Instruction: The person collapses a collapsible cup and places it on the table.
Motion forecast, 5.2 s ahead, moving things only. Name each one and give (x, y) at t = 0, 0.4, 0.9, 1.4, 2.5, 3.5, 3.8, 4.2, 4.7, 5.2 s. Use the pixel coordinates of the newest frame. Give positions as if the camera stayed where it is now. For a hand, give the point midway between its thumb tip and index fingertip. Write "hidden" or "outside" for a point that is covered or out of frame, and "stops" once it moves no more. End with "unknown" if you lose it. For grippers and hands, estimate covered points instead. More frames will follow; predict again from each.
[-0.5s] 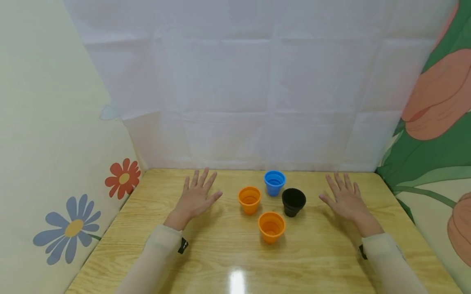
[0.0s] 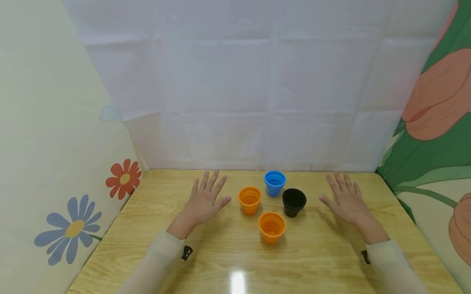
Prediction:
right hand: (307, 184) (303, 189) (294, 195) (287, 203) (272, 217) (261, 226) (260, 229) (262, 229) (265, 222) (263, 223)

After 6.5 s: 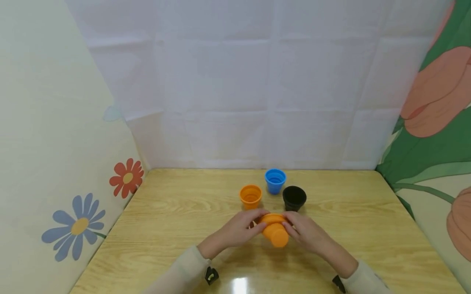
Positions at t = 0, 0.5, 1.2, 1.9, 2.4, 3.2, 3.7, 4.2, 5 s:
orange collapsible cup: (275, 230) (272, 225) (272, 224) (273, 229) (270, 223) stops
left hand: (254, 218) (251, 216) (252, 213) (253, 216) (249, 212) stops
right hand: (264, 220) (261, 216) (261, 217) (258, 216) (259, 213) (258, 216) (260, 213) (257, 215) (259, 211)

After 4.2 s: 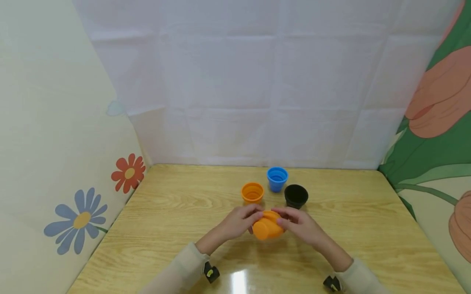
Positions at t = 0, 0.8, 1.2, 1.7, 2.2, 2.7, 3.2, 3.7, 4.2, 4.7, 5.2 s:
left hand: (249, 213) (249, 212) (252, 214) (254, 214) (252, 216) (252, 213) (251, 213) (252, 223) (251, 225) (251, 221) (248, 218)
right hand: (259, 213) (261, 209) (261, 209) (259, 212) (258, 215) (260, 210) (259, 214) (257, 221) (257, 224) (258, 221) (258, 215)

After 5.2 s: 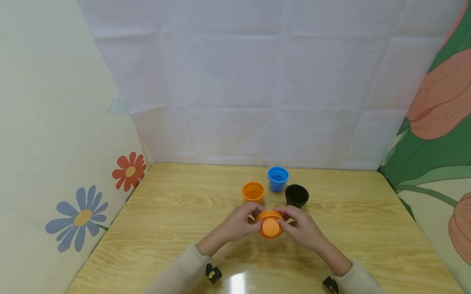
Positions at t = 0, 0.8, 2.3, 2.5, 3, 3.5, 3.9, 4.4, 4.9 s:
left hand: (249, 218) (251, 216) (250, 211) (248, 208) (249, 207) (246, 210) (247, 212) stops

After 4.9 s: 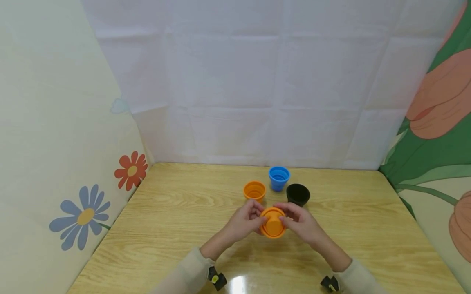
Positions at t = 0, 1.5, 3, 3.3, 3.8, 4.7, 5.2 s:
orange collapsible cup: (274, 223) (273, 218) (273, 209) (273, 206) (277, 208) (279, 212) (280, 212)
left hand: (251, 213) (254, 208) (253, 201) (252, 202) (255, 210) (258, 220) (256, 215)
right hand: (261, 210) (261, 208) (266, 204) (268, 202) (269, 201) stops

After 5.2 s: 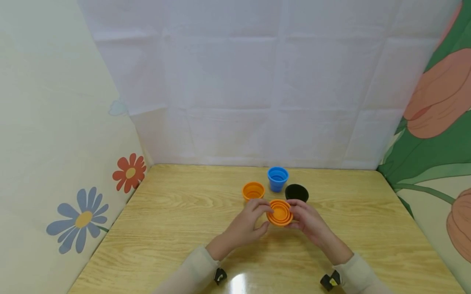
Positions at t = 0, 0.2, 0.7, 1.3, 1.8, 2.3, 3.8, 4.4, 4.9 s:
orange collapsible cup: (280, 212) (280, 213) (277, 216) (277, 218) (275, 219) stops
left hand: (255, 216) (254, 211) (251, 210) (252, 212) (251, 214) (250, 214) (233, 198) (230, 194) (234, 195)
right hand: (271, 203) (272, 204) (269, 207) (269, 210) (269, 213) (268, 215) (252, 200) (244, 196) (241, 194)

